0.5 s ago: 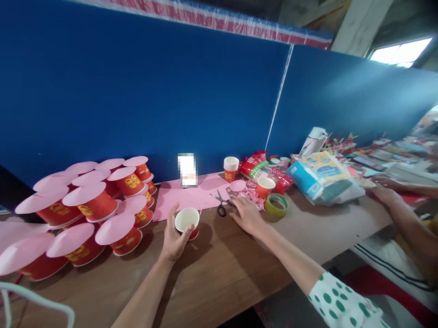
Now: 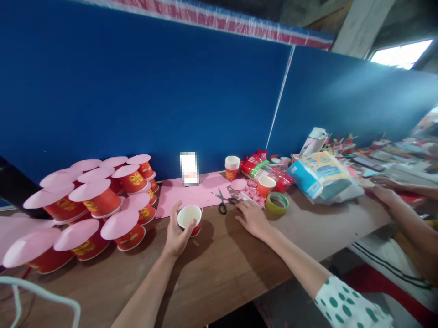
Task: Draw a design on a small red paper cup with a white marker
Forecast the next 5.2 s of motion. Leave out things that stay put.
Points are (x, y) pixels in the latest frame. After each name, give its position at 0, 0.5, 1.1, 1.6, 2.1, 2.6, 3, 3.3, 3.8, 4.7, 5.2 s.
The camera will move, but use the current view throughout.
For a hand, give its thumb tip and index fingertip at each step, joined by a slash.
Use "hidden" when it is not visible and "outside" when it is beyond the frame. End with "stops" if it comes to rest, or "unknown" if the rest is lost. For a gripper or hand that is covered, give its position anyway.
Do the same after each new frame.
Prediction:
small red paper cup: (190, 220) (188, 218) (198, 210) (198, 217) (187, 214) (187, 215) (187, 215) (187, 215) (185, 212) (186, 203) (188, 205)
white marker: (249, 204) (249, 204) (249, 204) (249, 204) (249, 204) (249, 204) (248, 205) (245, 190) (208, 209) (213, 208) (216, 206)
left hand: (194, 219)/(182, 202) (167, 210)/(181, 202) (181, 210)/(183, 203) (204, 222)/(198, 207) (178, 208)/(193, 205) (176, 208)/(193, 205) (175, 208)/(193, 205) (177, 208)/(193, 206) (177, 208)/(186, 206) (175, 200)/(189, 199) (180, 203)/(189, 200)
right hand: (237, 217)/(235, 208) (211, 234)/(211, 212) (208, 211)/(209, 202) (208, 214)/(206, 204) (241, 199)/(239, 192) (254, 198)/(251, 198) (250, 199)/(251, 197) (250, 193)/(250, 189) (211, 211)/(203, 204) (209, 209)/(207, 204) (213, 206)/(210, 204)

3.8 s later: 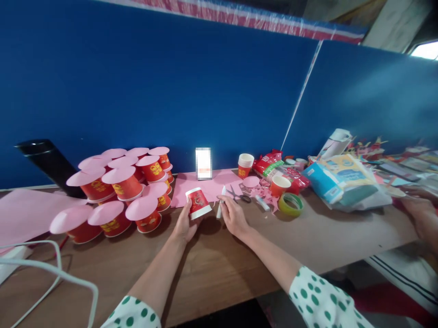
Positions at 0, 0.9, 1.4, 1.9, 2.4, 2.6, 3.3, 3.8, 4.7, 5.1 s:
left hand: (192, 198)/(200, 197) (190, 191)/(203, 192) (194, 195)/(202, 192) (190, 193)/(203, 194) (192, 193)/(201, 192) (193, 193)/(201, 191) (198, 193)/(204, 196) stops
right hand: (224, 204)/(217, 197) (222, 202)/(220, 198) (226, 200)/(223, 198) (224, 203)/(219, 197) (223, 205)/(219, 200) (222, 207)/(218, 203) (221, 209)/(215, 207) stops

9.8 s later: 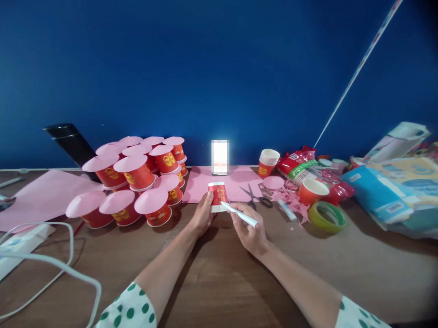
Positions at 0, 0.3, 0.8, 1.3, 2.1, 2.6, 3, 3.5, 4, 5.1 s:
small red paper cup: (218, 197) (218, 197) (218, 197) (218, 197) (218, 197) (217, 197) (216, 197) (216, 197) (216, 198) (209, 193)
left hand: (211, 191)/(219, 196) (211, 191)/(218, 196) (212, 192)/(219, 195) (211, 191)/(218, 195) (212, 192)/(218, 194) (212, 192)/(217, 194) (211, 191)/(217, 194) (210, 191)/(217, 193) (209, 192)/(215, 196) (204, 190)/(210, 189)
right hand: (235, 213)/(229, 209) (235, 214)/(229, 209) (235, 214)/(229, 209) (235, 213)/(229, 208) (235, 212)/(230, 209) (236, 211)/(230, 209) (238, 210)/(233, 208) (239, 209)/(234, 207) (238, 209)/(234, 211) (236, 205)/(232, 194)

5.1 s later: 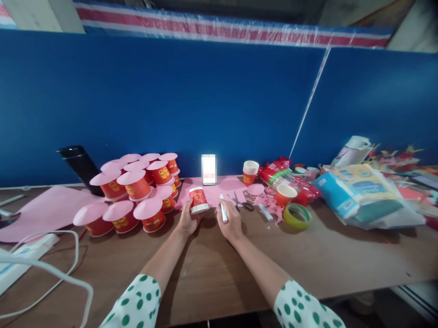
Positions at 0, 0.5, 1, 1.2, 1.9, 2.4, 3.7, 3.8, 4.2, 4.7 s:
left hand: (193, 197)/(199, 197) (196, 198)/(200, 198) (192, 204)/(199, 204) (191, 205)/(197, 205) (191, 206)/(197, 205) (193, 207)/(199, 206) (193, 207)/(198, 207) (193, 207)/(198, 206) (194, 208)/(198, 207) (197, 209)/(198, 204)
right hand: (220, 209)/(217, 200) (220, 208)/(218, 198) (221, 209)/(220, 198) (222, 211)/(220, 199) (226, 205)/(221, 207) (215, 213)/(214, 212) (217, 212)/(217, 213) (218, 211)/(218, 212) (221, 209)/(219, 211) (217, 211)/(217, 215)

